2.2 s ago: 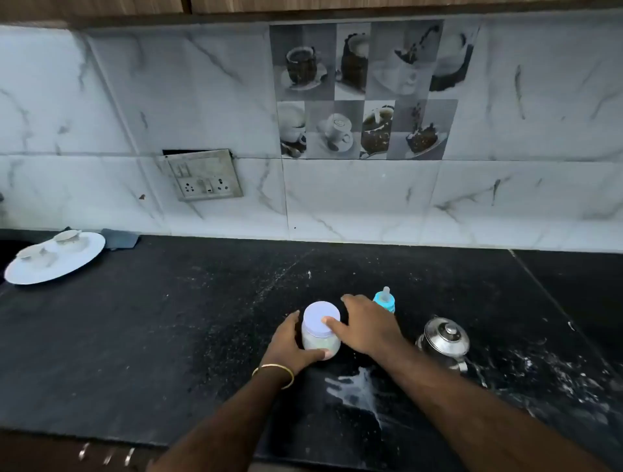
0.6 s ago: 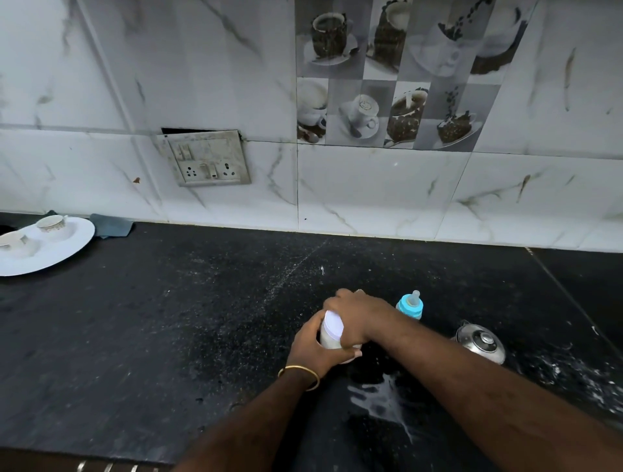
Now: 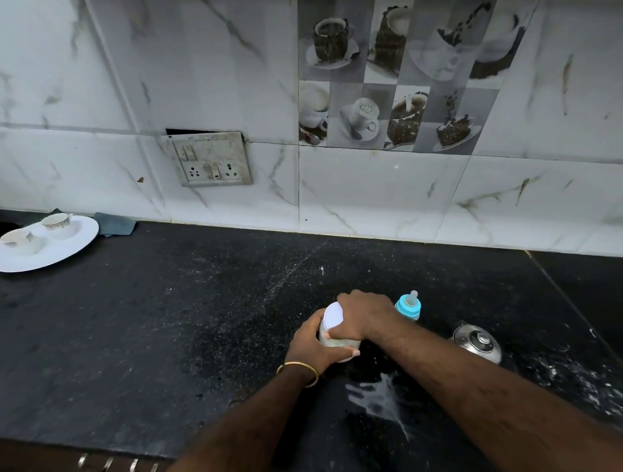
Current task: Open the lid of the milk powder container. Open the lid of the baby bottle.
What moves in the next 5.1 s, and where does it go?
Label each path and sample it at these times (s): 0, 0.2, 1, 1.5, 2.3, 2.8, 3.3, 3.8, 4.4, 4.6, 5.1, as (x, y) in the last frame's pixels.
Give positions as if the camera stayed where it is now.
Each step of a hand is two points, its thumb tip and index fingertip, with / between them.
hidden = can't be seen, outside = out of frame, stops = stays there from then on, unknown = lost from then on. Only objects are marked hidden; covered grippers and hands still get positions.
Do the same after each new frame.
lavender round lid: (335, 315) (336, 325) (320, 282) (302, 367) stops
blue bottle cap with teat: (409, 304) (409, 304) (409, 304) (409, 304) (409, 305) (415, 284) (402, 285) (409, 286) (418, 287) stops
left hand: (360, 355)/(338, 314) (360, 356)/(338, 317) (334, 299)/(320, 280) (318, 396)/(295, 356) (403, 319)/(377, 291) (431, 320)/(405, 298) (419, 318)/(403, 303) (423, 320)/(406, 298) (428, 321)/(410, 298) stops
right hand: (329, 336)/(338, 306) (354, 345)/(324, 314) (321, 320)/(320, 268) (347, 301)/(348, 262) (412, 320)/(413, 302) (398, 288)/(428, 285) (392, 294)/(405, 286) (415, 303)/(399, 285) (427, 304)/(408, 287) (408, 297)/(413, 282) (415, 304)/(411, 284)

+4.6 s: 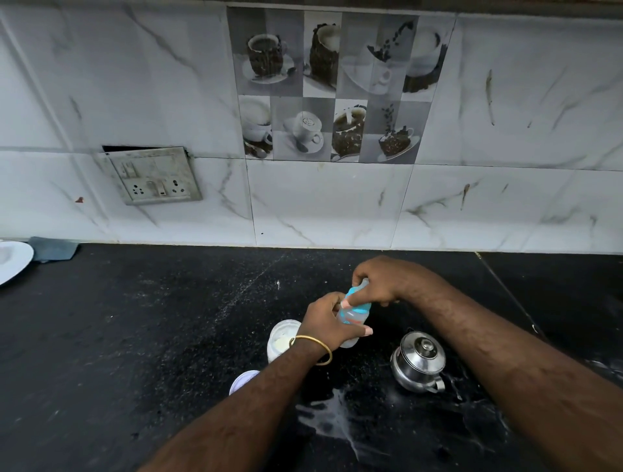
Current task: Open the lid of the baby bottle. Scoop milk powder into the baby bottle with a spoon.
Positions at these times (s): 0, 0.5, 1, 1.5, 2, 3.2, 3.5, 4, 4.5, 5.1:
clear baby bottle: (352, 322) (352, 323) (340, 307) (297, 295) (260, 291) (245, 305) (248, 304) (254, 300) (257, 302) (258, 304)
blue bottle cap with teat: (358, 297) (357, 296) (375, 294) (350, 336) (342, 340) stops
left hand: (371, 333)/(354, 311) (370, 334)/(353, 313) (360, 321)/(340, 298) (318, 306)/(297, 283) (284, 300)/(262, 282) (271, 311)/(249, 292) (273, 312)/(251, 291) (278, 307)/(257, 289) stops
right hand: (348, 310)/(355, 294) (355, 316)/(353, 296) (375, 314)/(366, 287) (360, 348)/(342, 327) (311, 322)/(310, 316) (285, 337)/(295, 338) (300, 317)/(308, 322) (311, 315)/(317, 322) (312, 319)/(316, 324) (315, 323)/(320, 330)

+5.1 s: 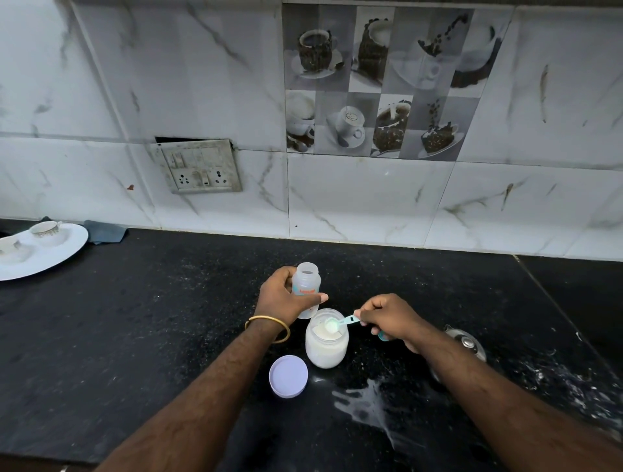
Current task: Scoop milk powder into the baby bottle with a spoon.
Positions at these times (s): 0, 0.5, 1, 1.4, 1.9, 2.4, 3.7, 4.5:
clear baby bottle: (307, 289) (311, 284) (312, 288) (321, 291) (323, 292) (325, 290) (324, 292) (303, 290)
small pale green scoop spoon: (343, 321) (353, 280) (350, 266) (344, 263) (337, 272) (337, 272) (343, 268) (331, 330)
left hand: (324, 299)/(304, 278) (329, 294)/(309, 272) (330, 300)/(312, 277) (340, 305)/(322, 281) (343, 305)/(324, 281) (344, 303)/(325, 280) (342, 306)/(324, 283) (322, 301)/(303, 279)
right hand: (355, 313)/(360, 320) (372, 278)/(373, 282) (369, 265)/(369, 270) (365, 257)/(364, 262) (356, 272)/(353, 268) (358, 281)/(356, 277) (365, 275)/(361, 276) (341, 321)/(340, 326)

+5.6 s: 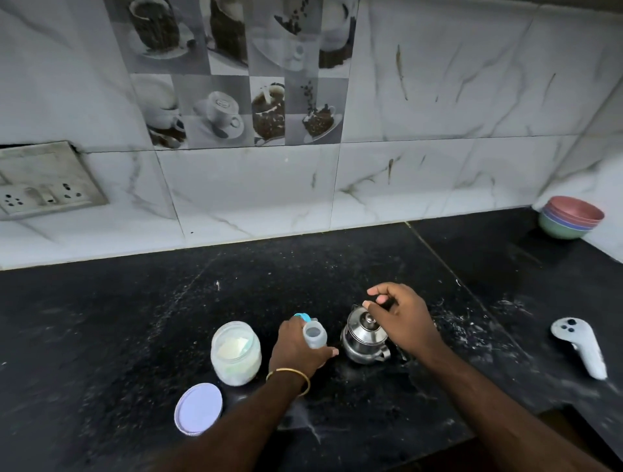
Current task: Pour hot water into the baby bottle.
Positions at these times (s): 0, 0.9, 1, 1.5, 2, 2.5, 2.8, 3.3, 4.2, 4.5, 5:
small steel kettle: (365, 336) (365, 336) (365, 336) (369, 334) (368, 339) (364, 334) (365, 328) (365, 317) (364, 310) stops
left hand: (341, 353)/(310, 332) (337, 355)/(315, 325) (331, 355)/(320, 334) (335, 358)/(323, 335) (337, 342)/(326, 317) (337, 347)/(325, 320) (337, 350)/(328, 323) (336, 349)/(325, 324) (339, 351)/(328, 324) stops
right hand: (367, 306)/(369, 296) (388, 331)/(391, 340) (385, 337)/(385, 351) (382, 341)/(373, 360) (388, 335)/(386, 357) (378, 317)/(391, 343) (370, 307)/(395, 326) (357, 297)/(390, 310) (349, 291)/(380, 297) stops

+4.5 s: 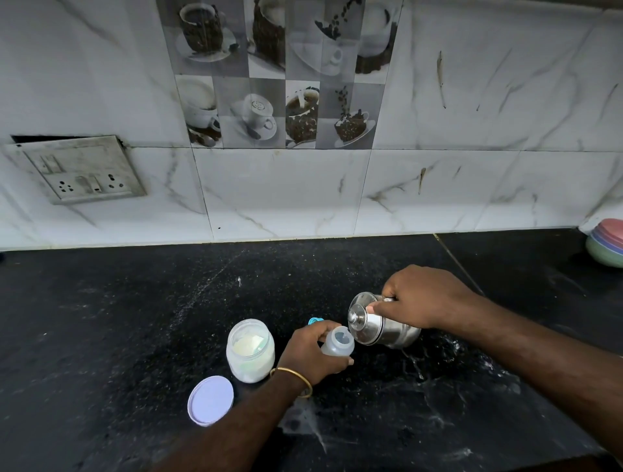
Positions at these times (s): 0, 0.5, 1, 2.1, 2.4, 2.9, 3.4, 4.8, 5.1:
small steel kettle: (383, 322) (382, 323) (382, 323) (383, 322) (384, 323) (384, 323) (384, 322) (382, 345) (383, 347)
right hand: (365, 301)/(402, 311) (364, 301)/(398, 311) (362, 302)/(392, 309) (364, 300)/(389, 308) (365, 302)/(385, 307) (365, 303)/(400, 308) (366, 302)/(389, 307) (391, 320)/(418, 345) (403, 332)/(414, 358)

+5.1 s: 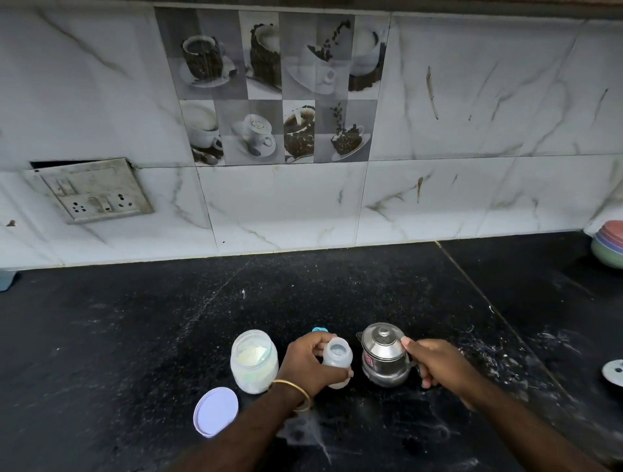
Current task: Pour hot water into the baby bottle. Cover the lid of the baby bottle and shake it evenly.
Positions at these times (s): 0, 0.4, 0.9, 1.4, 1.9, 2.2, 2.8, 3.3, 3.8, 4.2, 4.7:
clear baby bottle: (337, 361) (323, 360) (321, 355) (321, 353) (321, 355) (321, 353) (323, 355) (320, 356) (324, 358) (326, 361) (327, 365)
blue bottle cap with teat: (319, 331) (319, 331) (319, 331) (321, 332) (327, 314) (333, 314) (325, 336) (322, 337) (323, 339) (328, 343) (329, 346)
left hand: (351, 377)/(339, 347) (340, 373)/(323, 347) (336, 370)/(322, 343) (339, 362)/(320, 342) (346, 368)/(314, 335) (342, 366)/(314, 333) (342, 366)/(324, 342) (339, 363)/(320, 337) (341, 367)/(325, 342) (343, 368)/(327, 344) (343, 377)/(330, 349)
right hand: (404, 340)/(415, 365) (405, 341)/(411, 369) (388, 316)/(400, 307) (331, 343)/(313, 324) (333, 330)/(322, 303) (340, 333)/(331, 306) (331, 351)/(315, 331) (333, 355)/(308, 329) (324, 352)/(318, 330) (338, 352)/(315, 343) (331, 361)/(320, 341)

